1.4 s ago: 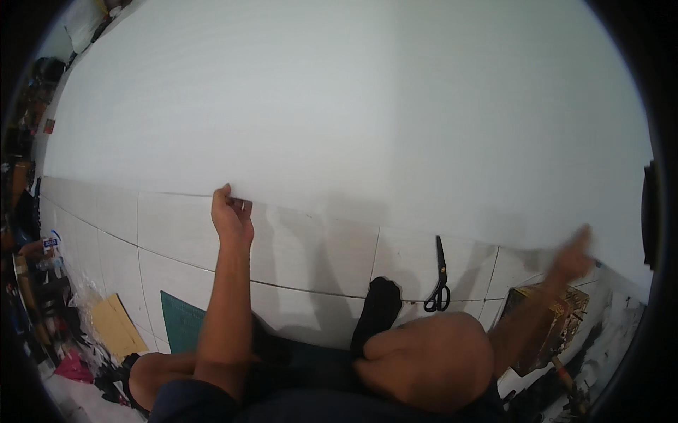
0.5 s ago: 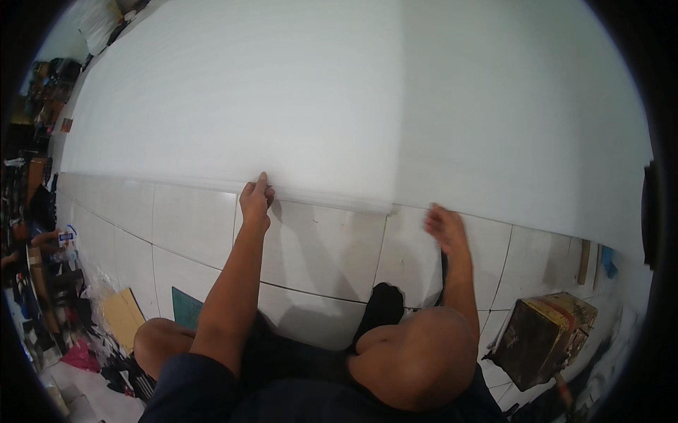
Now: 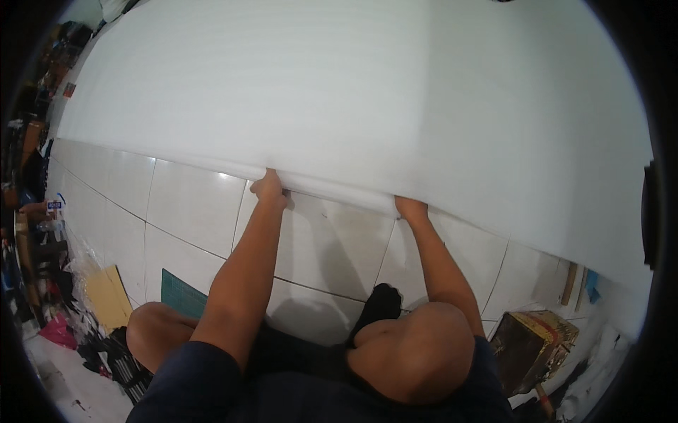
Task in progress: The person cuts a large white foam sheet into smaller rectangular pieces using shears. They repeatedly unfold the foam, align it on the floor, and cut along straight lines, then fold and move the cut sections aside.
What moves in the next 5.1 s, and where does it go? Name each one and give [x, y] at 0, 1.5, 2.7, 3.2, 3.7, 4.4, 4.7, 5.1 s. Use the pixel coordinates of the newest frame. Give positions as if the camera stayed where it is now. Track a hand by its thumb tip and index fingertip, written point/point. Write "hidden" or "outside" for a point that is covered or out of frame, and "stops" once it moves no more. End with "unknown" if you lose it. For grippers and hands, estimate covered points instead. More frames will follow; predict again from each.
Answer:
black shears: [453, 284] [453, 284] [453, 284] [453, 284] [449, 287] [428, 276] [424, 263] [411, 246]
large white foam sheet: [371, 100] [361, 104] [330, 73] [422, 84] stops
left hand: [267, 161]/[273, 173] [263, 158]/[277, 168] [272, 162]/[262, 181] [350, 212]/[359, 180] [356, 213]/[371, 185] [373, 217]/[385, 198] [379, 218]/[385, 197] [385, 218]/[388, 201]
right hand: [396, 183]/[401, 173] [435, 211]/[431, 218] [382, 217]/[382, 201] [388, 232]/[394, 213] [432, 313]/[445, 304] [397, 307]/[395, 308] [384, 282]/[378, 293] [371, 262]/[372, 271]

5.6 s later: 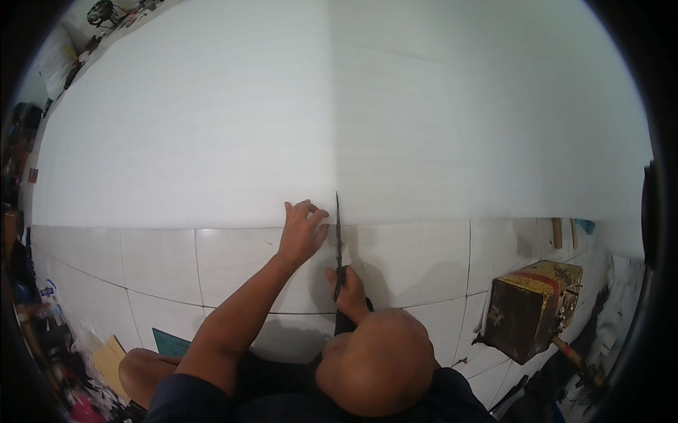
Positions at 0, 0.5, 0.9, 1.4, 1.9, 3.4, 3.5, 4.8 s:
black shears: [339, 245] [338, 201] [337, 165] [338, 137] [336, 131] [333, 42] [335, 43] outside
left hand: [324, 227]/[325, 217] [319, 229]/[320, 220] [317, 233]/[319, 223] [321, 235]/[321, 221] [347, 242]/[344, 201] [346, 185]/[328, 146] [343, 154]/[318, 117] [333, 81]/[309, 69]
right hand: [329, 271]/[336, 282] [328, 223]/[336, 238] [330, 177]/[337, 201] [329, 144]/[336, 167] [330, 141]/[332, 166] [323, 45]/[328, 63] [324, 46]/[329, 64] [324, 4]/[332, 16]

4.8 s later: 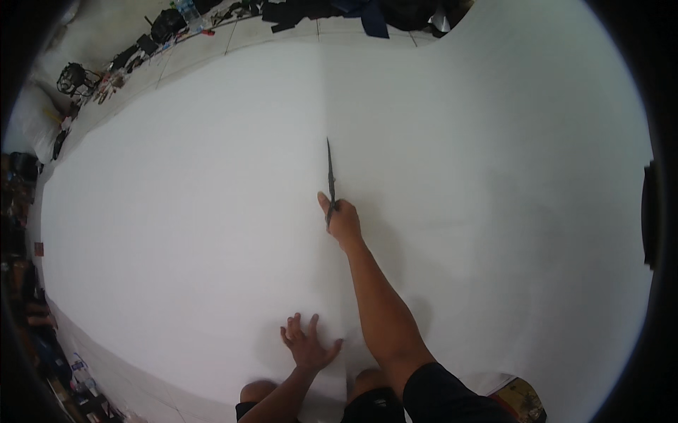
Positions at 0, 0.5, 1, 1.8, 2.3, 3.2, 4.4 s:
black shears: [332, 184] [331, 186] [328, 174] [335, 109] [418, 375] [416, 422] hidden
rectangular white foam piece: hidden hidden hidden [197, 237] [197, 237] [170, 291] [199, 302]
left hand: [333, 333]/[307, 312] [305, 219]/[284, 199] [304, 274]/[283, 251] [305, 269]/[284, 246] [304, 286]/[284, 261] [239, 404]/[238, 397] [252, 399]/[258, 398]
right hand: [319, 193]/[331, 214] [324, 200]/[329, 219] [321, 183]/[328, 207] [330, 119]/[343, 138] [403, 403]/[414, 401] outside [331, 396]/[343, 390]

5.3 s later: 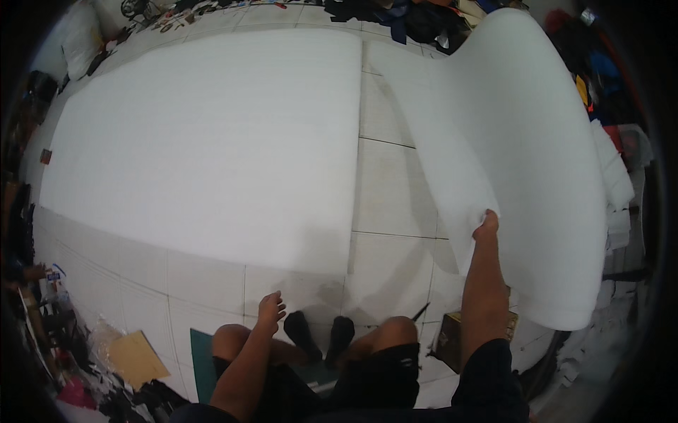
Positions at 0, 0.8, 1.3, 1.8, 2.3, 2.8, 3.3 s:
large white foam sheet: [509, 164] [449, 87] [398, 37] [321, 31] [248, 30] [153, 50] [68, 96]
left hand: [278, 290]/[278, 292] [205, 301]/[200, 145] [54, 236]/[83, 183] [33, 271]/[37, 274] [79, 341]/[85, 347] [17, 258]/[19, 261] [27, 263]/[30, 267]
right hand: [488, 207]/[482, 210] [275, 399]/[275, 328] [186, 99]/[207, 93] [202, 82]/[232, 87] [42, 142]/[48, 136] [40, 125]/[44, 122] [31, 139]/[32, 141]

